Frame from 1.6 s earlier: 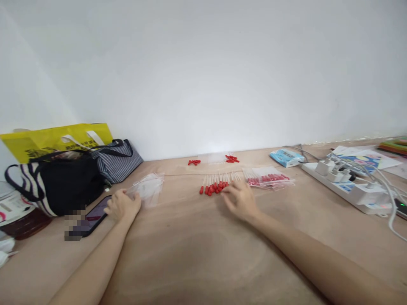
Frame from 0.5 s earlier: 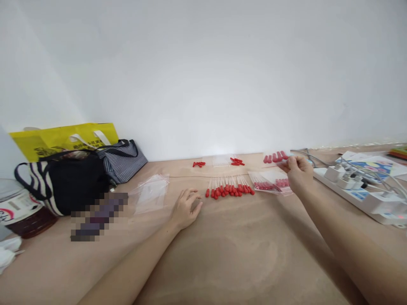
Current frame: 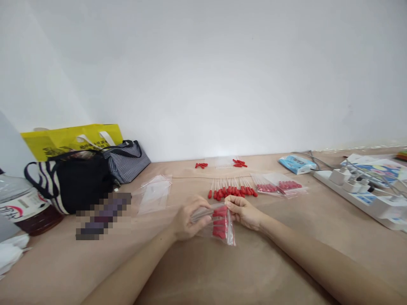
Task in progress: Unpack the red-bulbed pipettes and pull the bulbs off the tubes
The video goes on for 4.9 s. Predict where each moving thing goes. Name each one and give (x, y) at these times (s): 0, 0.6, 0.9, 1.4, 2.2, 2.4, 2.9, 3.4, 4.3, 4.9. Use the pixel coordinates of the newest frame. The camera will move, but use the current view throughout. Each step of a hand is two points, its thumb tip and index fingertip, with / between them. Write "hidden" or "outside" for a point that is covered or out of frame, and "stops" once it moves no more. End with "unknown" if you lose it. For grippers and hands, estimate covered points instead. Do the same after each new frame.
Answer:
left hand: (208, 218)/(211, 211) (222, 230)/(224, 212) (218, 213)/(227, 210) (224, 213)/(226, 217) (222, 212)/(225, 215) (223, 215)/(221, 219) (221, 213)/(221, 219) (216, 232)/(220, 211) (218, 229)/(222, 213) (217, 228)/(221, 213)
right hand: (227, 204)/(230, 208) (227, 218)/(231, 211) (225, 220)/(230, 211) (227, 221)/(231, 210) (229, 215)/(229, 222) (228, 217)/(231, 225) (228, 218)/(230, 223) (231, 218)/(227, 220) (230, 234)/(224, 219) (228, 231)/(228, 225)

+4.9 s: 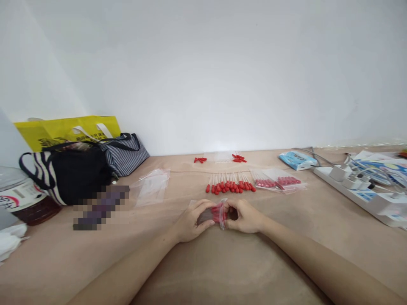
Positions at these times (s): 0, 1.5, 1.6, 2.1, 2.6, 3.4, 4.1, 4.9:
bunch of red-bulbed pipettes: (215, 217) (239, 186) (237, 184) (207, 192) (204, 182) (208, 185) stops
bunch of red-bulbed pipettes: hidden (211, 209) (211, 209) (211, 209) (211, 209) (211, 209) (213, 211) (229, 215)
left hand: (212, 222)/(218, 207) (208, 211)/(210, 196) (209, 203)/(212, 197) (213, 184)/(210, 189) (210, 181)/(202, 182) (205, 204)/(206, 199) (211, 222)/(215, 205) (207, 231)/(213, 207)
right hand: (224, 224)/(224, 219) (247, 190)/(251, 189) (241, 190)/(245, 189) (225, 212)/(220, 201) (229, 211)/(226, 213) (226, 211)/(227, 215) (224, 217)/(221, 209) (234, 220)/(234, 212)

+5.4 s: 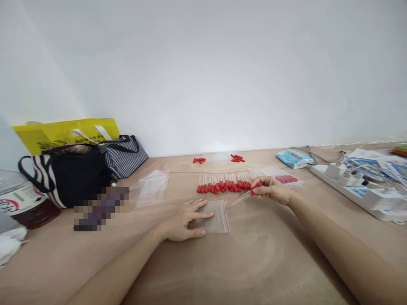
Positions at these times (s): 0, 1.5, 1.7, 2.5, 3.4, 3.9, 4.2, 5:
clear zip bag: (212, 217) (205, 217) (205, 217) (211, 218) (147, 190) (149, 197) stops
clear zip bag: (286, 178) (286, 178) (286, 178) (286, 178) (280, 178) (284, 177) (270, 165) (217, 219)
bunch of red-bulbed pipettes: (247, 194) hidden (201, 185) stops
right hand: (252, 193)/(253, 190) (233, 209)/(224, 204) (232, 209)/(224, 206) (232, 205)/(228, 205) (280, 177)/(296, 174) (292, 171)/(302, 165) (276, 159)/(287, 151) (230, 211)/(231, 202)

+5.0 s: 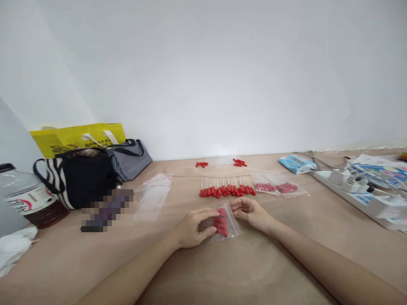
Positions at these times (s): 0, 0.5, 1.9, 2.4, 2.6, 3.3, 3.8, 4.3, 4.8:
left hand: (216, 229)/(221, 216) (224, 217)/(230, 209) (224, 215)/(228, 220) (221, 213)/(227, 218) (224, 215)/(228, 218) (222, 216)/(220, 221) (209, 232)/(215, 211) (212, 224)/(215, 207) (213, 224)/(217, 209)
right hand: (232, 215)/(233, 206) (230, 220)/(232, 202) (237, 222)/(228, 219) (231, 222)/(231, 224) (232, 220)/(232, 224) (227, 223)/(232, 226) (235, 222)/(227, 226) (224, 227)/(223, 211) (221, 227)/(218, 221)

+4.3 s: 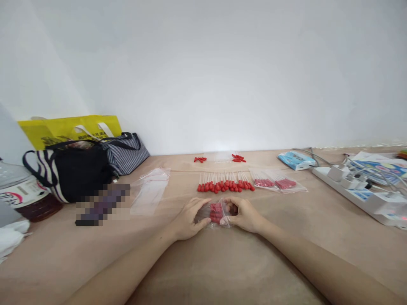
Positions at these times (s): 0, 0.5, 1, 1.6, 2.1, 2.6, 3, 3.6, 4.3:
bunch of red-bulbed pipettes: hidden hidden (222, 210) (226, 207) (236, 205) (239, 211) (239, 214) (246, 210) (253, 177)
left hand: (210, 219)/(212, 203) (210, 219)/(214, 205) (209, 220)/(212, 206) (207, 219)/(213, 202) (208, 220)/(216, 211) stops
right hand: (221, 223)/(220, 206) (218, 223)/(216, 217) (230, 215)/(228, 216) (228, 211)/(233, 206) (239, 214)/(243, 207) (240, 217)/(243, 208) (248, 231)/(241, 214) (248, 216)/(246, 215) (251, 178)/(250, 178)

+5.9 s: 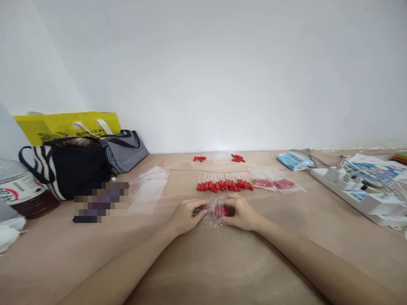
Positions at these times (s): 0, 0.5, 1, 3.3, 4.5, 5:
clear zip bag: (214, 213) (213, 217) (212, 216) (202, 214) (207, 217) (190, 213)
bunch of red-bulbed pipettes: (218, 211) (224, 213) (225, 210) (198, 179) stops
left hand: (206, 211)/(210, 204) (208, 219)/(215, 205) (208, 219)/(214, 203) (205, 176)/(199, 177) (205, 216)/(210, 200) (190, 198)/(185, 201)
right hand: (219, 223)/(217, 211) (228, 221)/(225, 215) (227, 216)/(225, 214) (227, 208)/(223, 207) (220, 238)/(211, 228) (273, 178)/(280, 176)

